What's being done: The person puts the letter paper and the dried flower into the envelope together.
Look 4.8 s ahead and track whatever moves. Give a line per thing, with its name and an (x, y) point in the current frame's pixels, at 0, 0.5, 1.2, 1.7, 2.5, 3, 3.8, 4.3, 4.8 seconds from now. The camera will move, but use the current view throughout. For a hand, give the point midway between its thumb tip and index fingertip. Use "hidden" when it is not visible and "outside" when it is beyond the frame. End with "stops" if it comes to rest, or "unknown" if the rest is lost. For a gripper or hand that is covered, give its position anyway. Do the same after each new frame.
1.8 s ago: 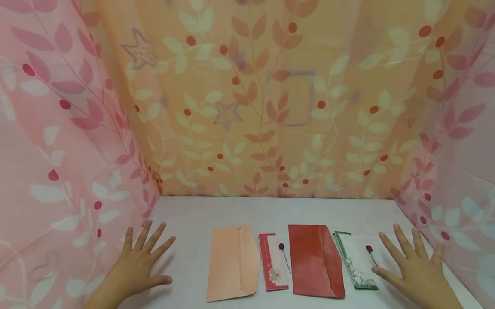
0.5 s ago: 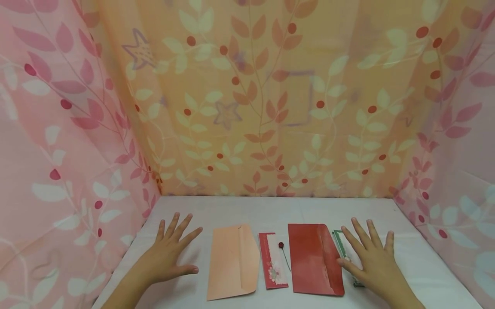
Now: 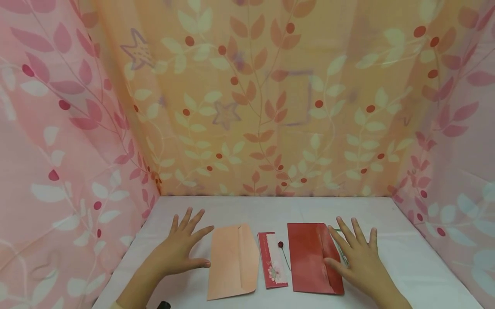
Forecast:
left hand: (211, 247) (224, 252) unknown
right hand: (326, 245) (311, 248) (282, 250) (263, 255) (249, 262) (248, 269) stops

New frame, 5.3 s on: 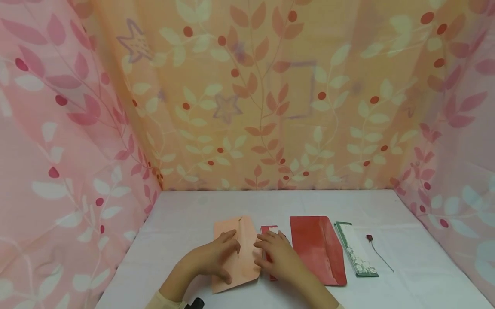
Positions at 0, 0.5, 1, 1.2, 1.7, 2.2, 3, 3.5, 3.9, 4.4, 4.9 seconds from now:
pink floral letter paper: (272, 251) (272, 251) (272, 251) (272, 251) (275, 252) (275, 253) (275, 254) (276, 251) (272, 250) (266, 250) (258, 248)
right hand: (254, 256) (270, 249) (276, 258) (278, 259) (278, 262) (278, 262) (278, 257) (281, 250) (278, 249) (271, 250) (263, 249)

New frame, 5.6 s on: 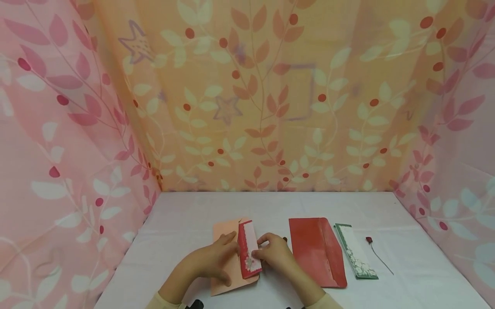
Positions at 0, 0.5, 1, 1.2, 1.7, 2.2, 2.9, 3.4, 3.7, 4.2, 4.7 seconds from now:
pink floral letter paper: (249, 249) (247, 249) (246, 249) (246, 249) (243, 250) (241, 249) (236, 248) (237, 249) hidden hidden hidden
right hand: (254, 251) (250, 252) (252, 252) (251, 248) (246, 247) (243, 248) (236, 252) (236, 251) (238, 251) (253, 249) (269, 248)

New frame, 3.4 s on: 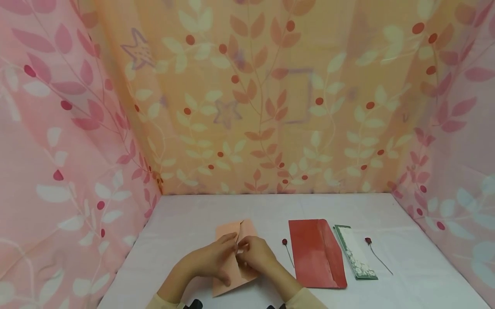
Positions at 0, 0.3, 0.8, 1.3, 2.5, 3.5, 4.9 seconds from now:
dried red rose: (288, 250) (288, 250) (288, 250) hidden (288, 249) (286, 250) (266, 241)
right hand: (237, 253) (238, 252) (254, 250) (269, 250) (288, 249) (288, 255) (265, 247)

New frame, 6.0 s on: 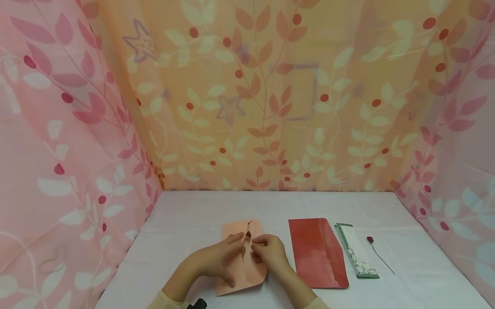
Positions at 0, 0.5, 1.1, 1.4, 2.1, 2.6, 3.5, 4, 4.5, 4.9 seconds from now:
left hand: (237, 273) (237, 272) (238, 272) (238, 271) (237, 272) (239, 273) (240, 274) (242, 274) (244, 268) (244, 264)
right hand: (251, 247) (245, 247) (241, 250) (240, 250) (241, 250) (241, 249) (252, 249) (255, 251) (257, 255) (268, 255)

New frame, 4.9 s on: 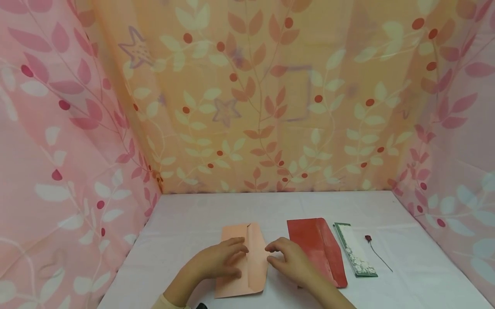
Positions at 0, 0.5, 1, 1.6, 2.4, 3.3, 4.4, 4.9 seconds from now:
left hand: (243, 266) (253, 264) (272, 271) (296, 262) (320, 254) (329, 260) (325, 260) (321, 259)
right hand: (266, 255) (285, 254) (305, 253) (319, 251) (333, 251) (334, 260) stops

